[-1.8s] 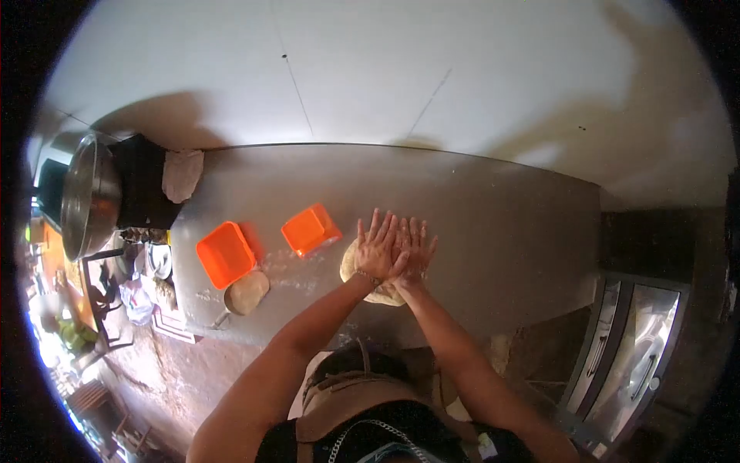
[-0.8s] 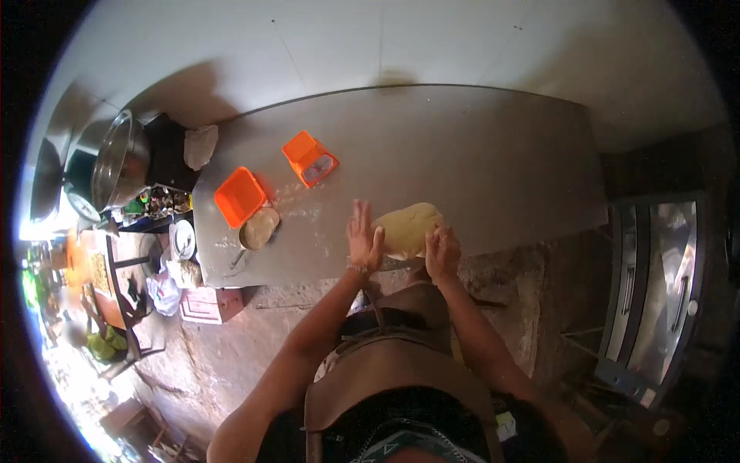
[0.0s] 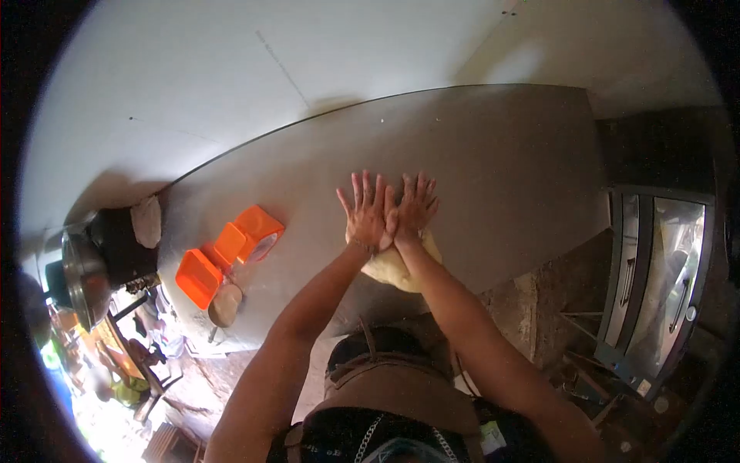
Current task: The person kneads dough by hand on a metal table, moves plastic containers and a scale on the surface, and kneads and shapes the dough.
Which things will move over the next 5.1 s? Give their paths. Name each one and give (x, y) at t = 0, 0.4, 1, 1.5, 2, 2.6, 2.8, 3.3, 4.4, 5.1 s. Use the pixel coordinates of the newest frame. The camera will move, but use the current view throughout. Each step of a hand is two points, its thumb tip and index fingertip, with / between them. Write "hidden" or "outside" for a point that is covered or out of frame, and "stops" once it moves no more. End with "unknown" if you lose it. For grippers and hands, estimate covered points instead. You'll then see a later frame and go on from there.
pale yellow dough: (394, 257) (399, 265) (387, 309) (393, 269) (388, 236) (368, 292) (340, 314) (346, 294) (354, 262) (340, 303)
left hand: (397, 209)/(379, 176) (388, 243)/(373, 213) (381, 317)/(371, 283) (379, 248)/(362, 211) (372, 184)/(352, 159) (335, 282)/(343, 267) (317, 303)/(327, 283) (338, 281)/(340, 258) (370, 229)/(367, 207) (347, 320)/(347, 292)
right hand: (390, 189)/(410, 175) (377, 227)/(392, 203) (373, 311)/(382, 287) (368, 246)/(380, 219) (385, 181)/(398, 163) (394, 272)/(401, 257) (330, 317)/(336, 302) (342, 289)/(346, 270) (375, 229)/(384, 218) (339, 317)/(356, 298)

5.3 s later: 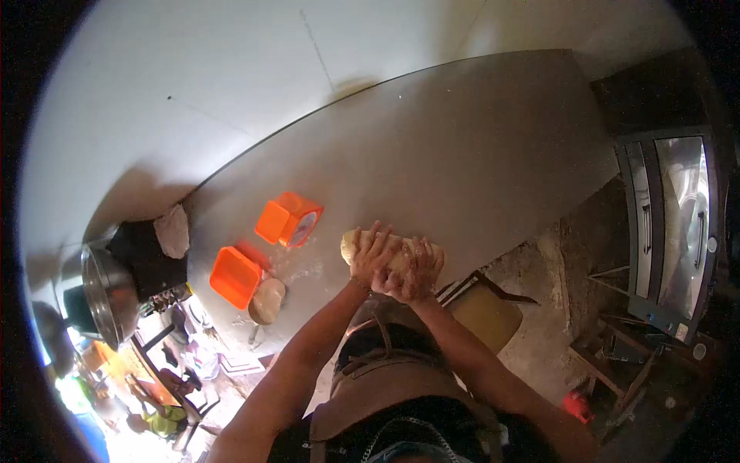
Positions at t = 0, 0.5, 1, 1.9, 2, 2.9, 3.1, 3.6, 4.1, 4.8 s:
pale yellow dough: (392, 253) (394, 222) (397, 244) (405, 234) (404, 228) (407, 263) (406, 267) (403, 237) (402, 234) (435, 248)
left hand: (397, 271)/(399, 238) (399, 174)/(388, 151) (404, 212)/(398, 187) (425, 188)/(408, 162) (425, 178)/(410, 153) (432, 232)/(423, 202) (432, 244)/(423, 215) (428, 184)/(412, 157) (430, 182)/(416, 151) (424, 249)/(414, 244)
right hand: (393, 269)/(406, 243) (402, 185)/(418, 163) (407, 220)/(416, 198) (415, 184)/(432, 169) (416, 173)/(436, 158) (429, 230)/(433, 208) (431, 240)/(433, 218) (417, 186)/(436, 161) (415, 185)/(435, 156) (480, 236)/(474, 221)

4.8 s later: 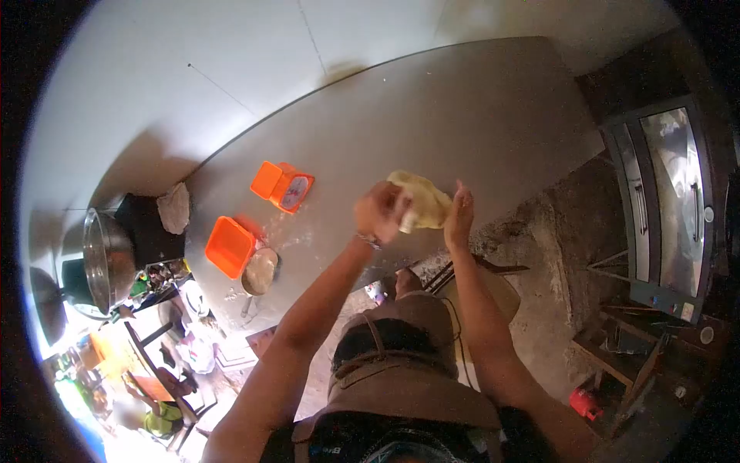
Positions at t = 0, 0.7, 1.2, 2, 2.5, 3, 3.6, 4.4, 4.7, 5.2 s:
pale yellow dough: (419, 201) (418, 188) (423, 174) (377, 229) (365, 201) (375, 173) (379, 243) (380, 206) (383, 216) (381, 214)
left hand: (404, 194)/(397, 194) (414, 166)/(400, 140) (407, 122)/(390, 108) (372, 216)/(371, 194) (379, 195)/(359, 165) (363, 127)/(346, 118) (384, 256)/(378, 231) (374, 164)/(353, 144) (375, 177)/(358, 159) (353, 216)/(346, 216)
right hand: (462, 191)/(457, 182) (411, 165)/(419, 148) (414, 121)/(423, 107) (400, 235)/(400, 215) (366, 201)/(362, 177) (366, 135)/(373, 113) (388, 248)/(397, 228) (376, 171)/(384, 149) (383, 185)/(390, 163) (417, 195)/(426, 192)

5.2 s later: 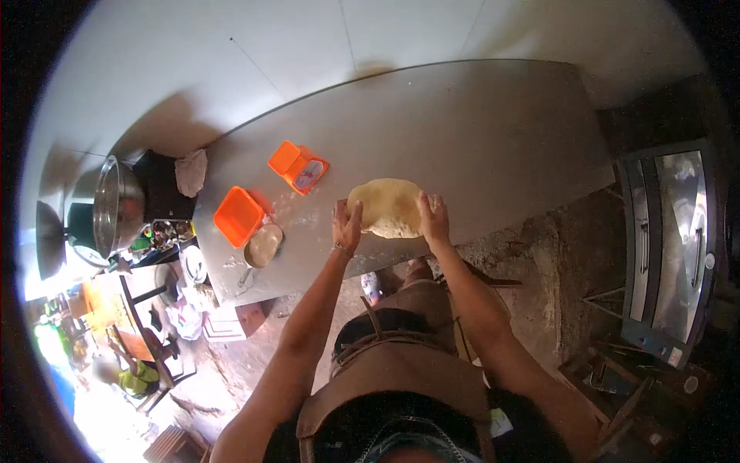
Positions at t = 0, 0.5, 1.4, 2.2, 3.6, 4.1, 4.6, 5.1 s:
pale yellow dough: (387, 207) (425, 196) (413, 145) (430, 183) (440, 197) (424, 186) (428, 161) (432, 197)
left hand: (360, 205)/(354, 205) (421, 249)/(425, 232) (422, 123)/(406, 102) (419, 194)/(413, 172) (446, 190)/(439, 178) (435, 182)/(426, 157) (430, 119)/(412, 104) (434, 186)/(423, 178)
right hand: (424, 194)/(433, 194) (454, 188)/(457, 178) (408, 119)/(418, 104) (417, 197)/(429, 176) (446, 189)/(451, 180) (426, 176)/(433, 161) (426, 123)/(433, 111) (431, 189)/(437, 176)

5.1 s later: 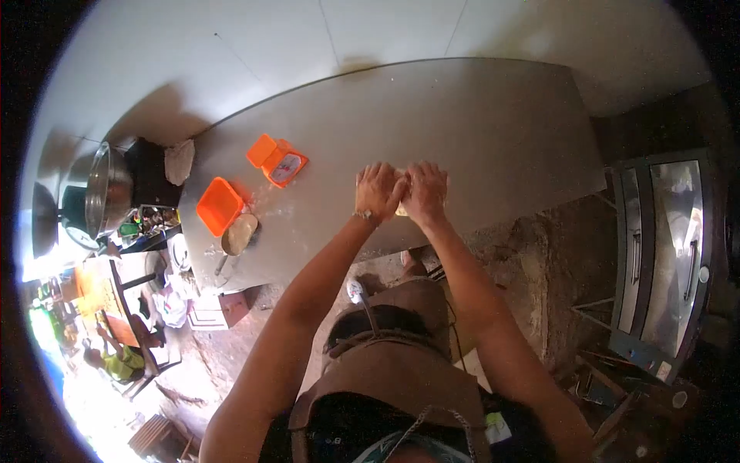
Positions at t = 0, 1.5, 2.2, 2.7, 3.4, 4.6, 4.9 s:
pale yellow dough: (401, 191) (403, 165) (398, 189) (404, 176) (410, 132) (389, 178) (386, 184)
left hand: (403, 180)/(393, 172) (407, 165)/(401, 138) (365, 167)/(360, 167) (414, 182)/(405, 153) (410, 131)/(388, 104) (371, 206)/(365, 185) (383, 196)/(377, 171)
right hand: (401, 183)/(407, 170) (401, 167)/(415, 142) (436, 178)/(435, 182) (407, 176)/(414, 161) (388, 125)/(400, 102) (386, 219)/(389, 198) (394, 189)/(401, 176)

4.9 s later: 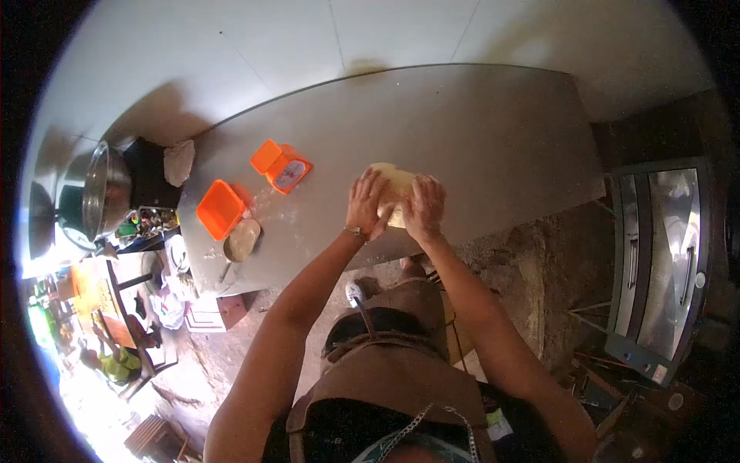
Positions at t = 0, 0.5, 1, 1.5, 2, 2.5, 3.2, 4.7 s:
pale yellow dough: (394, 192) (403, 160) (402, 149) (398, 196) (402, 196) (411, 158) (407, 206) (352, 158)
left hand: (391, 203)/(385, 178) (415, 142)/(405, 122) (418, 107)/(403, 89) (410, 213)/(394, 185) (408, 196)/(401, 167) (406, 112)/(391, 95) (399, 227)/(395, 199) (361, 112)/(351, 96)
right hand: (403, 197)/(410, 184) (405, 131)/(412, 122) (411, 102)/(417, 96) (402, 202)/(411, 187) (400, 189)/(408, 173) (406, 112)/(418, 105) (458, 175)/(468, 168) (346, 116)/(353, 99)

